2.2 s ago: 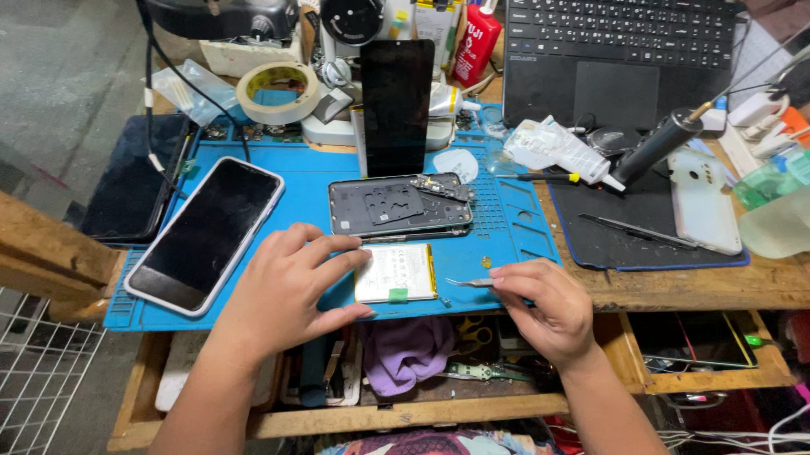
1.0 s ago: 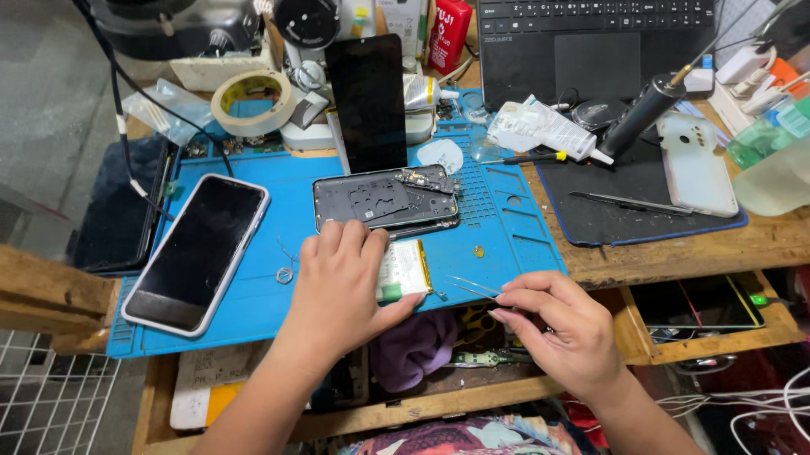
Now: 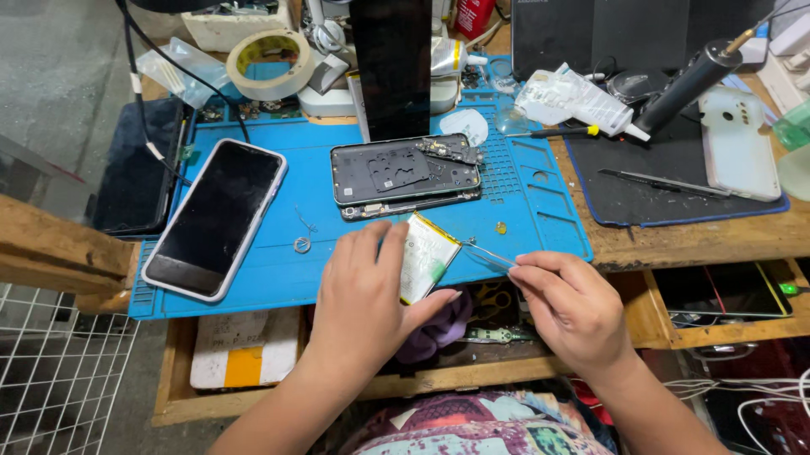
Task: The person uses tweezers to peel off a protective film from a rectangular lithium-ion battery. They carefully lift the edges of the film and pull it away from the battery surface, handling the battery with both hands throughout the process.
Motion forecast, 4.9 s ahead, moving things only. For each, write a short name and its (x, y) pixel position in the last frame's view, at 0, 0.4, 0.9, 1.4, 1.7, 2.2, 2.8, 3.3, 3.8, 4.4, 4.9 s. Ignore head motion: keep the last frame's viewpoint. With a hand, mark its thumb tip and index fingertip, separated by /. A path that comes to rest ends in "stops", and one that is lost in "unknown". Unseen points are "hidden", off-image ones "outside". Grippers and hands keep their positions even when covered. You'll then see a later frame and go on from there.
curved metal tweezers: (509, 265) (503, 266) (507, 262) (511, 267) (511, 268) (500, 267) (490, 248) (488, 239) (497, 244) (511, 247) (511, 246)
left hand: (450, 297)/(400, 227) (435, 296)/(428, 249) (433, 294)/(423, 240) (431, 292)/(433, 237) (429, 294)/(430, 234) (434, 302)/(416, 220) (415, 300)/(425, 206) (419, 288)/(423, 201) (417, 294)/(427, 210) (414, 297)/(432, 212) (413, 295)/(433, 212)
right hand: (521, 280)/(518, 268) (521, 289)/(511, 271) (517, 276)/(516, 264) (517, 279)/(518, 268) (517, 277)/(517, 265) (503, 272)/(496, 261) (486, 254)/(472, 236) (493, 248)/(472, 226) (498, 254)/(483, 232) (505, 253)/(492, 233) (504, 254)/(494, 231)

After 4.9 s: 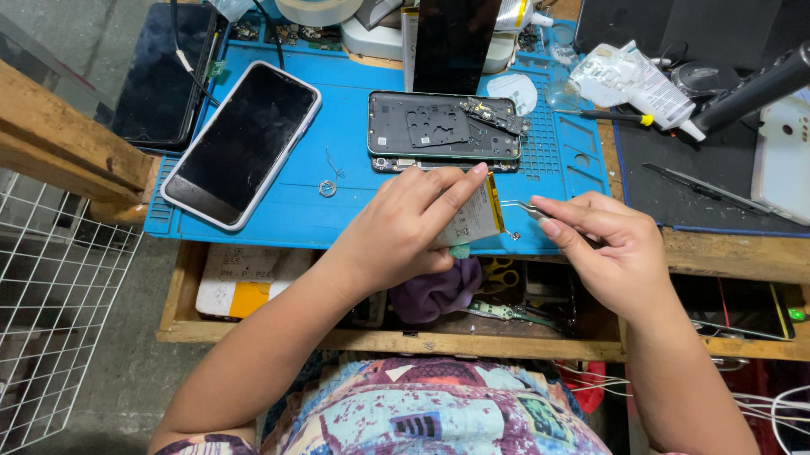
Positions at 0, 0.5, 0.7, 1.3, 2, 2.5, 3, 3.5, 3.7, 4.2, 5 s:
curved metal tweezers: (553, 220) (553, 218) (551, 218) (545, 210) (541, 209) (543, 216) (568, 183) (567, 220) (532, 202) (519, 189) (507, 211)
left hand: (438, 255)/(483, 168) (439, 258)/(482, 167) (438, 258)/(483, 168) (440, 254)/(481, 165) (442, 257)/(481, 169) (442, 260)/(482, 171) (445, 253)/(475, 161) (443, 245)/(471, 156) (444, 248)/(474, 157) (444, 246)/(471, 156) (449, 255)/(480, 166)
right hand: (543, 228)/(537, 201) (544, 225)/(538, 198) (542, 226)/(534, 199) (533, 212)/(525, 199) (536, 212)/(530, 196) (537, 217)/(529, 202) (569, 193)/(568, 178) (506, 234)/(526, 200) (484, 208)/(503, 196) (496, 196)/(507, 183) (498, 194)/(494, 155)

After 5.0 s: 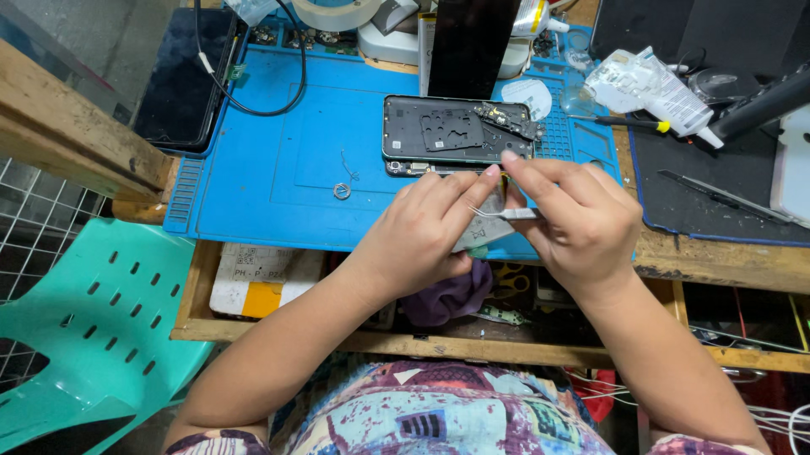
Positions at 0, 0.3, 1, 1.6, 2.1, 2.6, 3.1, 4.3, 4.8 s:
silver phone battery with yellow tape edges: (475, 216) (476, 220) (482, 219) (464, 191) (470, 197) (468, 193) (479, 205) stops
curved metal tweezers: (519, 214) (518, 211) (565, 165) (586, 198) (589, 187) (592, 175) (581, 178) (566, 240) (687, 235)
left hand: (460, 256)/(493, 169) (459, 257)/(495, 171) (457, 262)/(502, 178) (461, 236)/(462, 138) (456, 241)/(474, 148) (472, 236)/(465, 139) (459, 245)/(492, 162) (469, 248)/(485, 153) (459, 240)/(487, 163)
right hand: (510, 197)/(507, 158) (508, 197)/(506, 174) (524, 188)/(517, 185) (552, 205)/(544, 195) (555, 186)/(546, 186) (550, 178)/(546, 174) (551, 163)/(543, 160) (565, 199)/(543, 195) (621, 202)/(634, 182)

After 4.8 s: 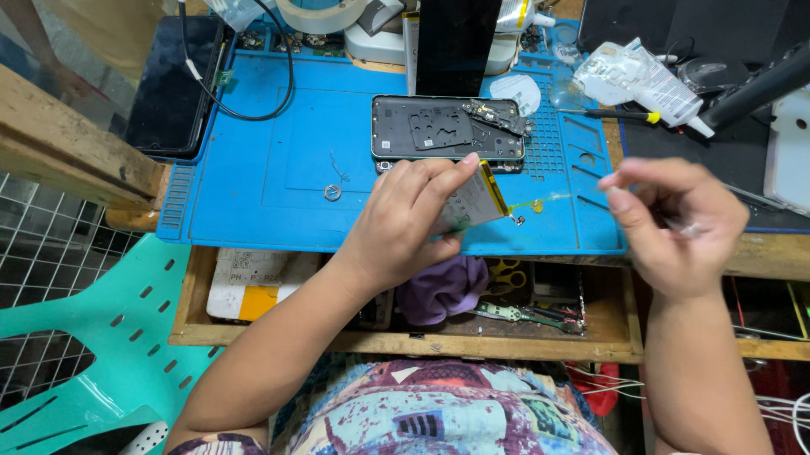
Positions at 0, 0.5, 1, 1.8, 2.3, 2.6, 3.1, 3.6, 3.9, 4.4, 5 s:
silver phone battery with yellow tape edges: (464, 201) (448, 224) (451, 231) (457, 242) (462, 245) (463, 245) (457, 237) (467, 219) (455, 206) (458, 215) (449, 222)
curved metal tweezers: (677, 225) (578, 240) (561, 230) (600, 298) (558, 297) (578, 327) (562, 293) (573, 263) (667, 238) (593, 201) (572, 170)
left hand: (450, 239)/(471, 160) (455, 225)/(465, 236) (459, 237)/(475, 248) (467, 242)/(480, 246) (464, 239)/(484, 245) (469, 245)/(482, 242) (467, 236)/(479, 235) (469, 220)/(482, 209) (466, 222)/(468, 189) (474, 229)/(470, 211) (466, 213)/(474, 186)
right hand: (610, 194)/(622, 173) (531, 252)/(529, 226) (518, 244)/(516, 230) (514, 291)/(529, 245) (524, 280)/(521, 265) (522, 277)/(520, 274) (523, 274)/(515, 257) (518, 240)/(535, 224) (585, 194)/(610, 164) (521, 197)/(516, 191) (559, 206)/(565, 164)

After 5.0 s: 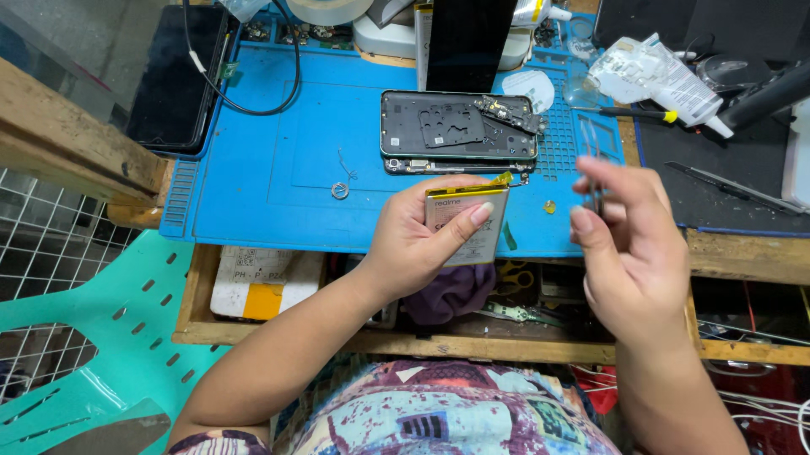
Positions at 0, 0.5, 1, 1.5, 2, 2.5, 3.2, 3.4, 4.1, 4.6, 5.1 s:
silver phone battery with yellow tape edges: (463, 225) (464, 223) (467, 222) (468, 215) (470, 215) (471, 213) (473, 213) (476, 215) (473, 208) (474, 209) (473, 225)
curved metal tweezers: (594, 177) (551, 215) (553, 216) (550, 213) (552, 217) (551, 217) (553, 221) (562, 230) stops
left hand: (481, 217)/(489, 189) (483, 214)/(490, 186) (486, 215)/(495, 184) (490, 215)/(499, 179) (489, 214)/(501, 178) (490, 217)/(501, 181) (492, 217)/(505, 181) (493, 224)/(509, 189) (490, 216)/(499, 179) (491, 218)/(502, 183) (492, 223)/(503, 192)
right hand: (579, 213)/(587, 170) (545, 224)/(552, 196) (545, 225)/(554, 204) (548, 224)/(567, 215) (551, 232)/(567, 221) (548, 231)/(567, 218) (548, 232)/(566, 223) (552, 234)/(567, 225) (547, 227)/(566, 221) (545, 224)/(565, 213) (541, 232)/(559, 217)

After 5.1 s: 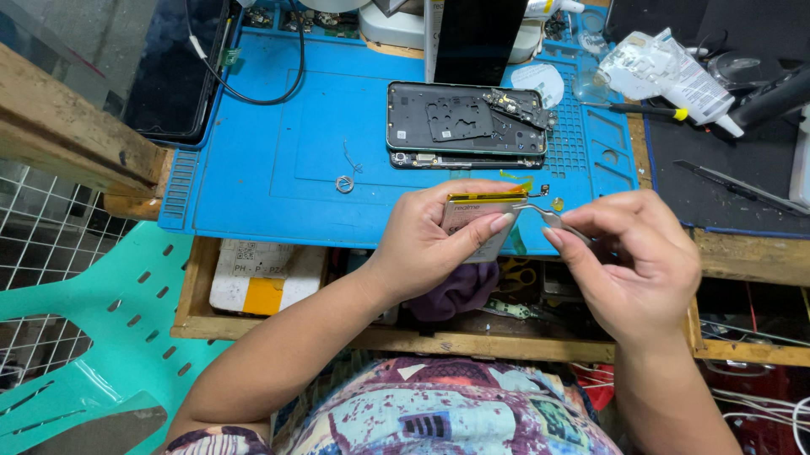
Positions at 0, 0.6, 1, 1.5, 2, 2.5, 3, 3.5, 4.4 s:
silver phone battery with yellow tape edges: (481, 224) (486, 220) (481, 225) (485, 234) (471, 225) (477, 252) (485, 246) (498, 247) (499, 246)
curved metal tweezers: (567, 229) (522, 228) (632, 222) (573, 229) (590, 183) (546, 227) (528, 219) (536, 224) (516, 224)
left hand: (501, 222)/(513, 190) (501, 226)/(515, 192) (499, 235)/(500, 216) (503, 239)/(504, 226) (477, 262)/(484, 186) (477, 311)/(463, 217) (514, 308)/(477, 218) (502, 304)/(491, 236) (508, 303)/(494, 234)
right hand: (551, 232)/(571, 217) (524, 236)/(542, 228) (606, 232)/(630, 220) (553, 239)/(531, 218) (565, 207)/(576, 149) (543, 237)/(546, 229) (530, 232)/(538, 219) (529, 230)/(543, 220) (528, 236)/(520, 210)

